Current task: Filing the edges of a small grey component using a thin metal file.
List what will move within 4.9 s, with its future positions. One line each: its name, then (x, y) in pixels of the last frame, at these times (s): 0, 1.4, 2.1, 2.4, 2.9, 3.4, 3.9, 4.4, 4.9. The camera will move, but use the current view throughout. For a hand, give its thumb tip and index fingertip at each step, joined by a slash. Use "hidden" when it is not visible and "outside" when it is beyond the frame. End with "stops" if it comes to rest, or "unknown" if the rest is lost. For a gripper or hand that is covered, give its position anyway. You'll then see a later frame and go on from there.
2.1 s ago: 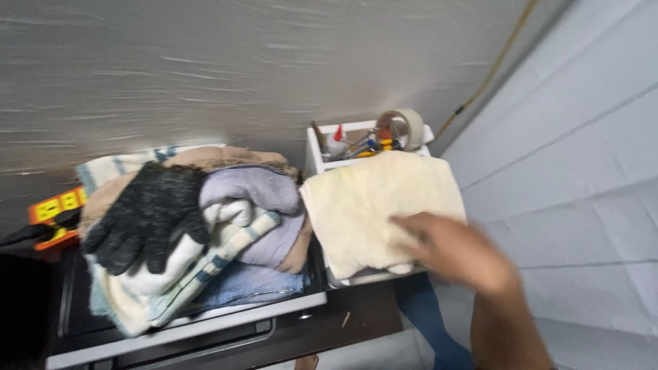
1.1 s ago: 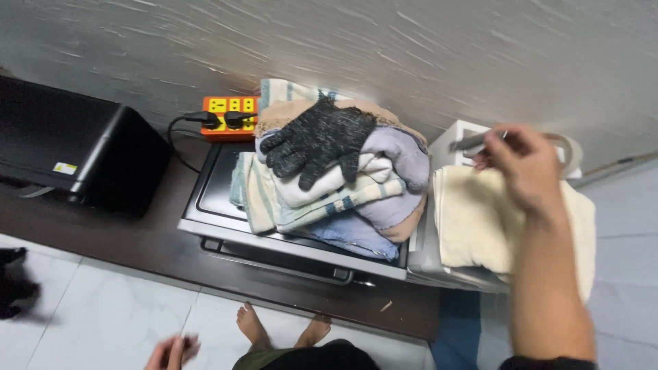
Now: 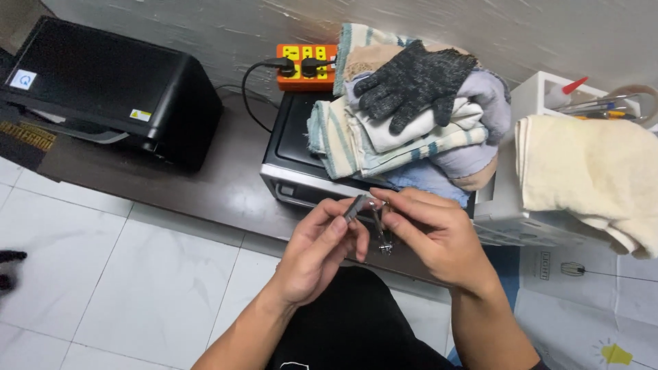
metal nail clipper with fold-out file: (379, 224) (400, 211) (391, 217) (389, 218) (358, 214) (364, 256) (358, 258) (356, 264) (351, 267)
small grey notched strip: (354, 209) (314, 184) (302, 156) (360, 237) (352, 222) (360, 241) (362, 247) (356, 255) (354, 271)
left hand: (344, 223)/(356, 222) (314, 210)/(327, 216) (289, 175)/(299, 174) (337, 224)/(342, 234) (335, 218)/(344, 227) (340, 238)/(345, 254) (339, 244)/(350, 259) (337, 252)/(345, 269) (336, 262)/(338, 280)
right hand: (386, 219)/(372, 193) (447, 224)/(445, 213) (421, 244)/(432, 239) (409, 251)/(418, 243) (362, 265)/(368, 255) (364, 232)/(368, 222) (368, 230)/(366, 228) (379, 243)/(387, 249) (418, 248)/(421, 252)

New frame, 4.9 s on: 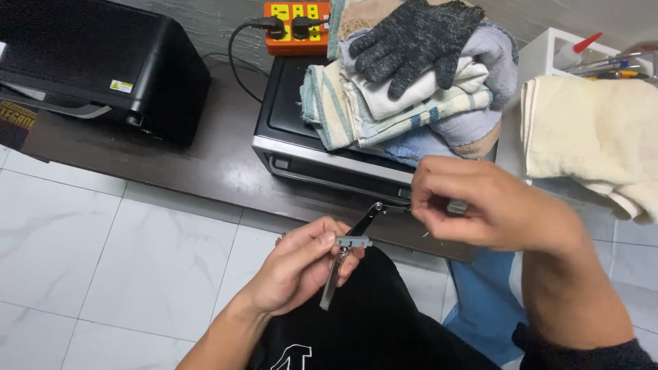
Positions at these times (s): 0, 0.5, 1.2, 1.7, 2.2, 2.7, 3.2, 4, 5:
metal nail clipper with fold-out file: (350, 238) (331, 201) (350, 216) (350, 224) (363, 226) (382, 257) (341, 236) (373, 203) (395, 194)
small grey notched strip: (353, 243) (338, 206) (351, 243) (356, 272) (378, 285) (392, 331) (383, 208) (422, 246) (384, 173)
left hand: (333, 235)/(336, 252) (315, 215)/(327, 222) (324, 228)/(331, 243) (341, 247)/(343, 260) (365, 261)/(350, 271) (382, 297)/(366, 311) (352, 203)/(364, 215) (382, 226)/(386, 245) (349, 177)/(362, 181)
right hand: (419, 217)/(422, 222) (384, 193)/(381, 202) (392, 212)/(386, 227) (385, 222)/(413, 227) (385, 225)/(421, 227) (399, 248)/(442, 224) (376, 170)/(366, 185) (379, 199)/(360, 208) (387, 202)/(370, 200)

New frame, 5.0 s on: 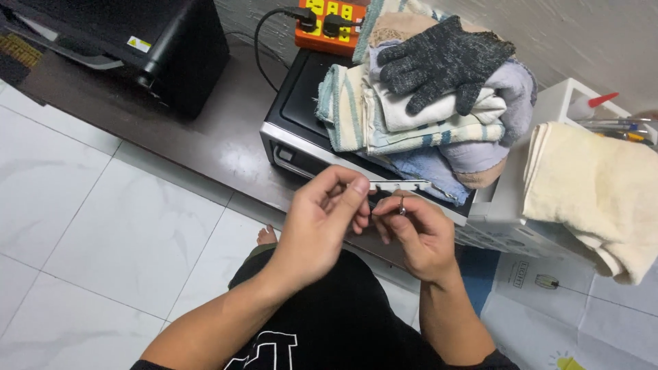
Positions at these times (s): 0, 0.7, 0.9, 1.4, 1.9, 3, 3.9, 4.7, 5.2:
metal nail clipper with fold-out file: (401, 209) (403, 213) (404, 214) (407, 225) (395, 225) (398, 241) (382, 243) (386, 224) (349, 211)
small grey notched strip: (397, 186) (418, 202) (420, 207) (425, 220) (423, 226) (419, 237) (407, 242) (396, 220) (343, 215)
left hand: (362, 183)/(373, 190) (380, 205)/(384, 222) (383, 211)/(388, 224) (384, 219)/(392, 235) (377, 222)/(385, 237) (371, 233)/(380, 249) (363, 238)/(378, 253) (355, 221)/(367, 230) (307, 224)/(324, 235)
right hand: (392, 216)/(375, 210) (405, 224)/(385, 221) (406, 224)/(394, 225) (408, 234)/(402, 234) (400, 233)/(388, 225) (396, 250)/(395, 247) (385, 251)/(376, 241) (391, 231)/(390, 220) (356, 218)/(354, 212)

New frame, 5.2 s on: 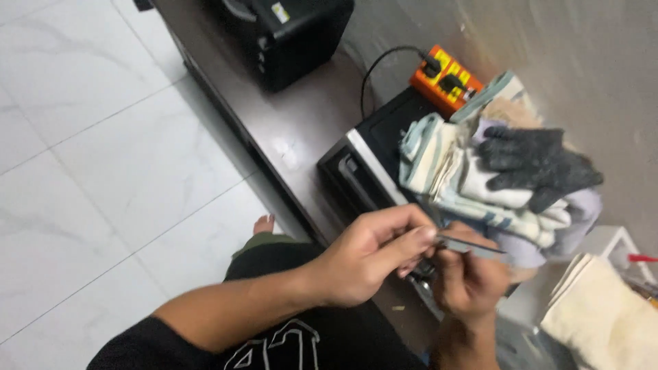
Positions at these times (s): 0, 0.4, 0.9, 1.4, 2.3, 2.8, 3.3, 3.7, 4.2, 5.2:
metal nail clipper with fold-out file: (438, 245) (423, 226) (388, 207) (378, 214) (386, 210) (382, 201) (387, 204) (382, 204) (384, 217) (416, 207)
small grey notched strip: (469, 247) (441, 226) (393, 202) (394, 207) (403, 202) (400, 194) (412, 198) (409, 199) (408, 213) (415, 184)
left hand: (431, 238)/(434, 254) (401, 220)/(409, 229) (352, 205)/(363, 215) (348, 200)/(356, 214) (362, 187)/(369, 205) (364, 186)/(372, 202) (367, 188)/(377, 205) (364, 190)/(371, 209) (366, 196)/(372, 215) (376, 186)/(389, 207)
right hand: (447, 254)/(437, 248) (431, 227)/(424, 224) (394, 207)/(390, 218) (376, 216)/(376, 212) (389, 208)/(387, 204) (389, 208)/(388, 202) (387, 210)/(387, 207) (386, 213)/(385, 206) (387, 218)/(386, 216) (420, 214)/(400, 236)

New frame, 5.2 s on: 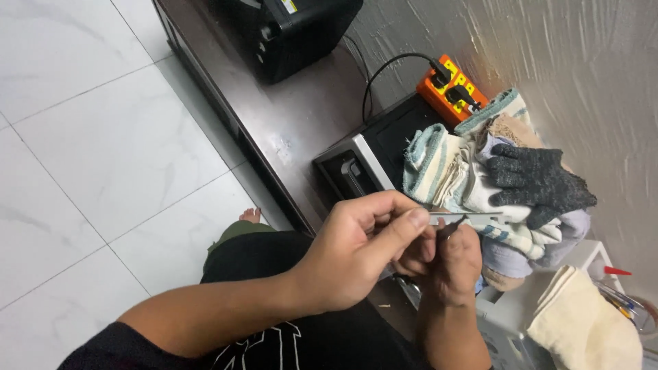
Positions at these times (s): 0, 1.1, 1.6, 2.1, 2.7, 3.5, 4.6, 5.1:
metal nail clipper with fold-out file: (446, 231) (442, 258) (444, 262) (448, 267) (420, 288) (431, 253) (462, 252) (431, 236)
small grey notched strip: (465, 219) (477, 264) (480, 271) (490, 279) (452, 202) (452, 213) (460, 220) (469, 218)
left hand: (424, 218)/(432, 239) (427, 251)/(433, 266) (430, 260)/(436, 273) (436, 265)/(434, 288) (405, 206)/(409, 227) (409, 217)/(410, 234) (412, 223)/(418, 215) (422, 234)/(432, 218)
right hand: (453, 240)/(426, 257) (440, 261)/(422, 268) (441, 269)/(420, 273) (446, 272)/(423, 278) (445, 236)/(426, 279) (448, 245)/(419, 271) (468, 262)/(440, 241) (433, 246)/(427, 234)

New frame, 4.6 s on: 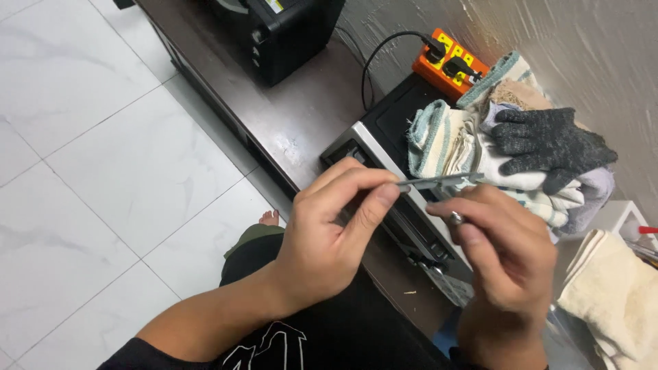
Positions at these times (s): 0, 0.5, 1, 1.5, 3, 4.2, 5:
metal nail clipper with fold-out file: (454, 218) (423, 206) (423, 202) (428, 212) (432, 230) (434, 239) (422, 246)
small grey notched strip: (440, 182) (452, 180) (451, 164) (451, 190) (468, 226) (469, 234) (457, 239)
left hand: (391, 191)/(399, 184) (406, 202)/(417, 186) (404, 200)/(420, 181) (409, 199)/(416, 207) (428, 229)/(437, 238) (428, 235)/(422, 260) (417, 242)/(417, 260)
right hand: (460, 227)/(432, 210) (425, 216)/(419, 205) (425, 211)/(412, 202) (436, 221)/(417, 206) (439, 239)/(415, 231) (442, 246)/(417, 243) (432, 249)/(423, 251)

